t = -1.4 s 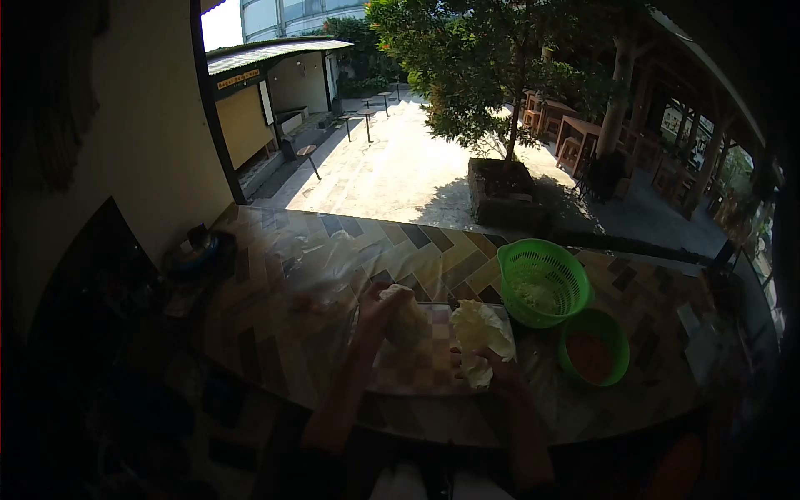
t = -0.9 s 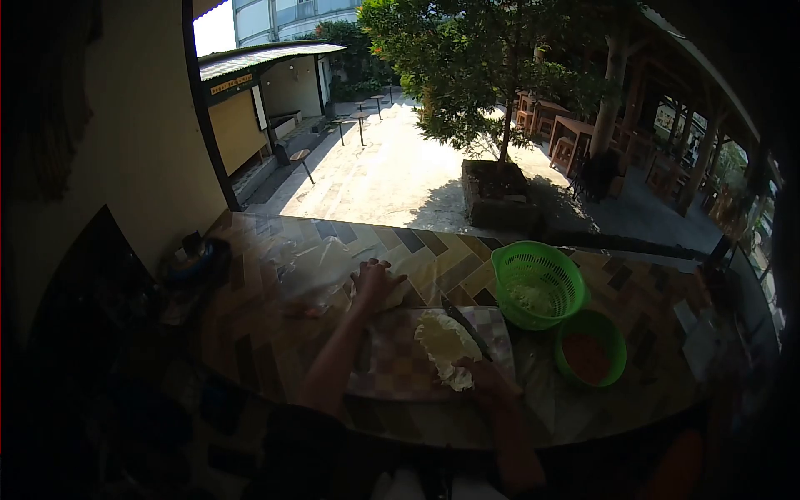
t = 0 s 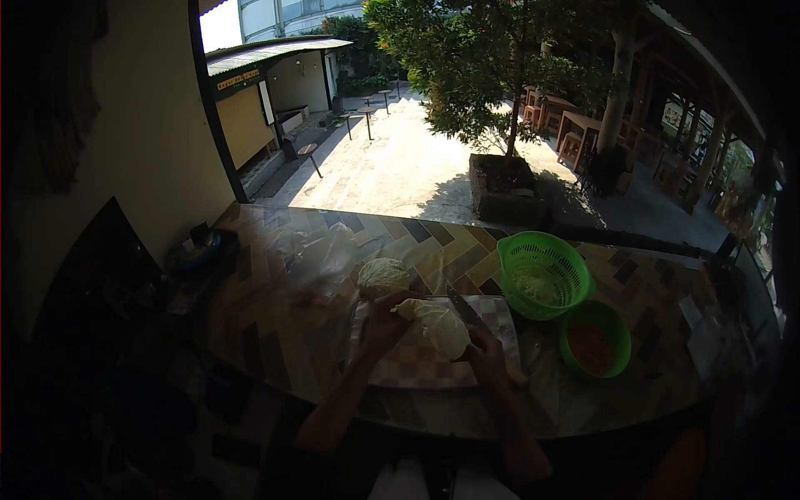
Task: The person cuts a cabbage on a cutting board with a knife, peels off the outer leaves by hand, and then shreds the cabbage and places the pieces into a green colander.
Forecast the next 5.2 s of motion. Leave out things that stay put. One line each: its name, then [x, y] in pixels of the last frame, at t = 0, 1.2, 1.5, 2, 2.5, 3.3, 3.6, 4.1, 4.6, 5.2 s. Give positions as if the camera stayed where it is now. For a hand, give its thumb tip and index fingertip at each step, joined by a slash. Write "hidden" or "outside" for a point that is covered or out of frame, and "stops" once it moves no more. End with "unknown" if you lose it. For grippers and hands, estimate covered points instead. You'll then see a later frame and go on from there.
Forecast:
large cabbage leaves: [439, 326] [426, 321] [430, 334] [423, 340] [431, 339] [437, 338] [431, 332] stops
kitchen knife: [472, 320] [472, 320] [472, 320] [472, 320] [472, 320] [476, 321] [450, 332] [436, 337] [425, 317] [423, 289]
left hand: [420, 316]/[423, 299] [412, 336]/[414, 316] [419, 343]/[421, 326] [423, 352]/[401, 328] [427, 354]/[435, 333] [431, 364]/[431, 335] [439, 358]/[442, 334] [425, 357]/[431, 331] stops
right hand: [457, 343]/[457, 329] [479, 337]/[473, 304] [457, 334]/[458, 317] [442, 341]/[445, 323] [450, 334]/[454, 320] [475, 353]/[482, 341] [456, 367]/[460, 350] [454, 382]/[463, 378] [463, 394]/[475, 395] [447, 367]/[457, 371]

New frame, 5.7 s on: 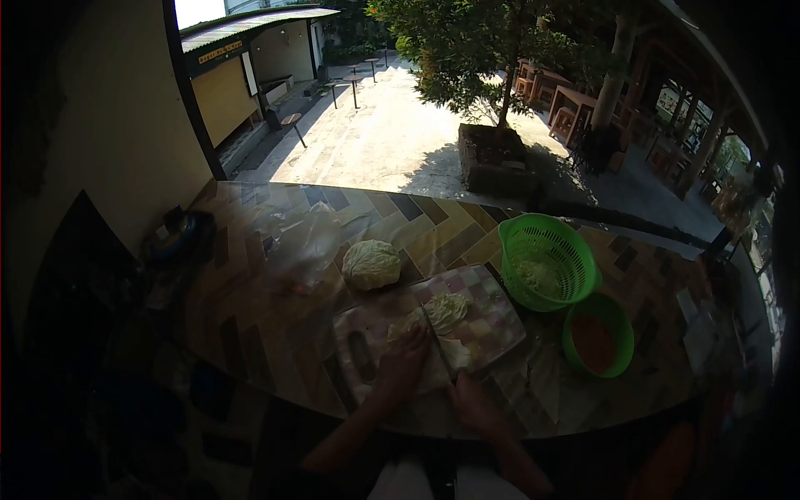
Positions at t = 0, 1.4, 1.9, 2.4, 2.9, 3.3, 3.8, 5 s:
large cabbage leaves: [410, 327] [405, 333] [393, 343] [401, 336] stops
cabbage leaf piece: [448, 311] [448, 311] [448, 311] [448, 311] [496, 297] [469, 328] stops
kitchen knife: [438, 344] [452, 332] [494, 320] [506, 333] [523, 343] [507, 340] [466, 356] [508, 333]
left hand: [422, 354]/[428, 332] [413, 357]/[424, 337] [421, 346]/[422, 330] [437, 330]/[449, 315] [467, 308]/[467, 301] [443, 337]/[450, 320] [440, 335]/[429, 319] [464, 338]/[469, 321]
right hand: [447, 382]/[455, 385] [460, 370]/[470, 369] [493, 368]/[498, 362] [507, 379]/[511, 372] [521, 382]/[525, 376] [505, 385]/[506, 381] [481, 395]/[484, 384] [510, 379]/[511, 379]

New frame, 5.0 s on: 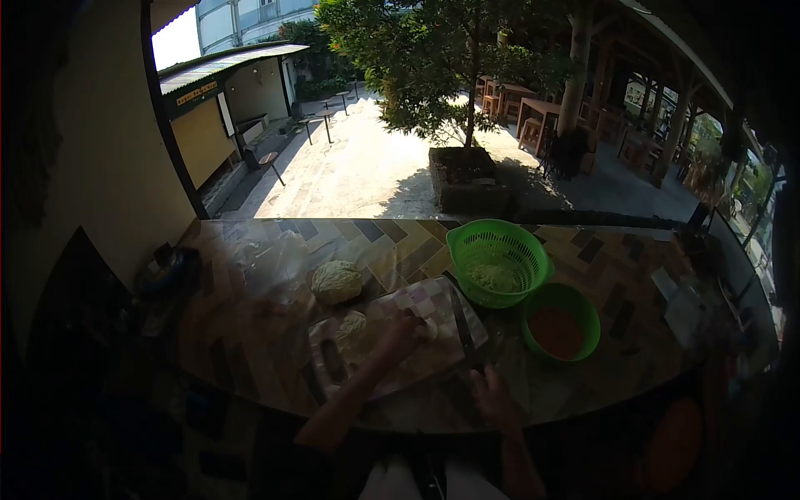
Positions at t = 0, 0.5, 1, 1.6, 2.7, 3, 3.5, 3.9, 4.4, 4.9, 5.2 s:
cabbage leaf piece: [425, 329] [418, 335] [423, 338] [417, 351] [412, 349] [411, 347] [413, 350] [417, 347] [391, 373] [410, 340] [404, 338]
kitchen knife: [464, 330] [446, 332] [465, 316] [454, 336] [437, 355] [433, 349] [434, 337] [452, 341] [443, 335] [432, 344] [432, 352]
left hand: [424, 339]/[427, 323] [430, 342]/[436, 326] [420, 354]/[434, 331] [421, 357]/[427, 347] [427, 358]/[428, 348] [427, 358]/[427, 347] [426, 361]/[427, 348] [423, 361]/[425, 349] [396, 306]/[391, 302] [405, 346]/[412, 336] [406, 348]/[404, 342]
right hand: [472, 373]/[476, 374] [460, 371]/[466, 359] [469, 344]/[485, 333] [461, 378]/[472, 361] [453, 399]/[460, 381] [446, 400]/[453, 383] [447, 378]/[453, 363] [465, 386]/[472, 360] [458, 386]/[463, 360] [450, 392]/[455, 365] [453, 402]/[457, 375]

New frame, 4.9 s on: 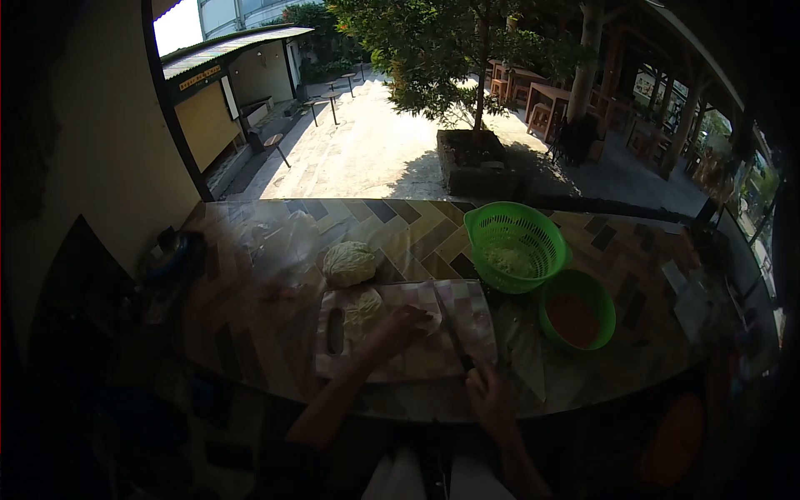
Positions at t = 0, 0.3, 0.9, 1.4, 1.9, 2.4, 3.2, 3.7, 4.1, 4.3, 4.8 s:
kitchen knife: [451, 330] [452, 338] [452, 355] [449, 355] [447, 351] [447, 345] [456, 348] [446, 351] [446, 353] [439, 341] [447, 356]
right hand: [469, 379]/[474, 352] [473, 391]/[477, 363] [474, 410]/[476, 384] [470, 410]/[472, 383] [465, 403]/[469, 376] [465, 398]/[469, 369] [476, 401]/[479, 374] [475, 404]/[475, 378] [471, 401]/[472, 375] [461, 388]/[462, 362] [468, 408]/[472, 381]

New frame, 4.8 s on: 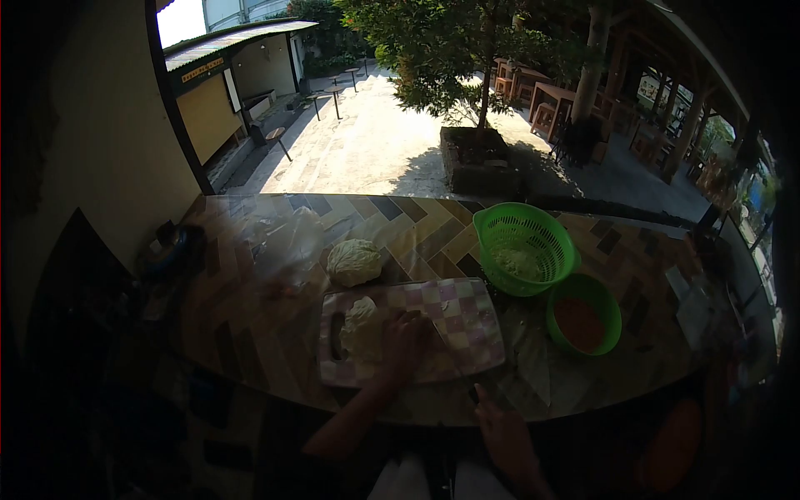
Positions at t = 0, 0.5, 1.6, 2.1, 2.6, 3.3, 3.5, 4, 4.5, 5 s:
kitchen knife: [455, 360] [454, 351] [447, 344] [444, 356] [445, 353] [440, 350] [440, 348] [441, 334] [436, 348] [438, 332]
right hand: [476, 414]/[480, 386] [473, 406]/[478, 378] [462, 394]/[465, 366] [462, 406]/[465, 380] [461, 404]/[466, 375] [457, 405]/[460, 380] [456, 398]/[460, 374] [455, 380]/[460, 354] [449, 398]/[456, 372] [448, 376]/[455, 351]

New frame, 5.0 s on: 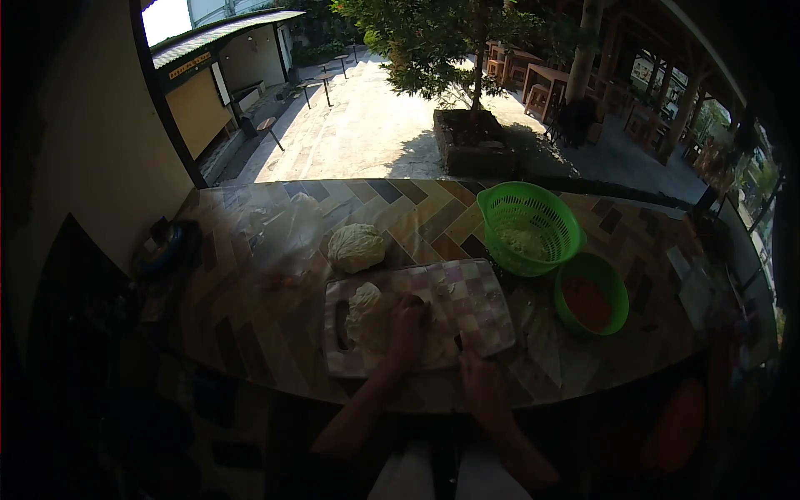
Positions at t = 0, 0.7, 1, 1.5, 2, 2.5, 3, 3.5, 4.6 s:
kitchen knife: [448, 316] [437, 320] [441, 308] [437, 324] [438, 309] [432, 317] [433, 315] [440, 304] [432, 309]

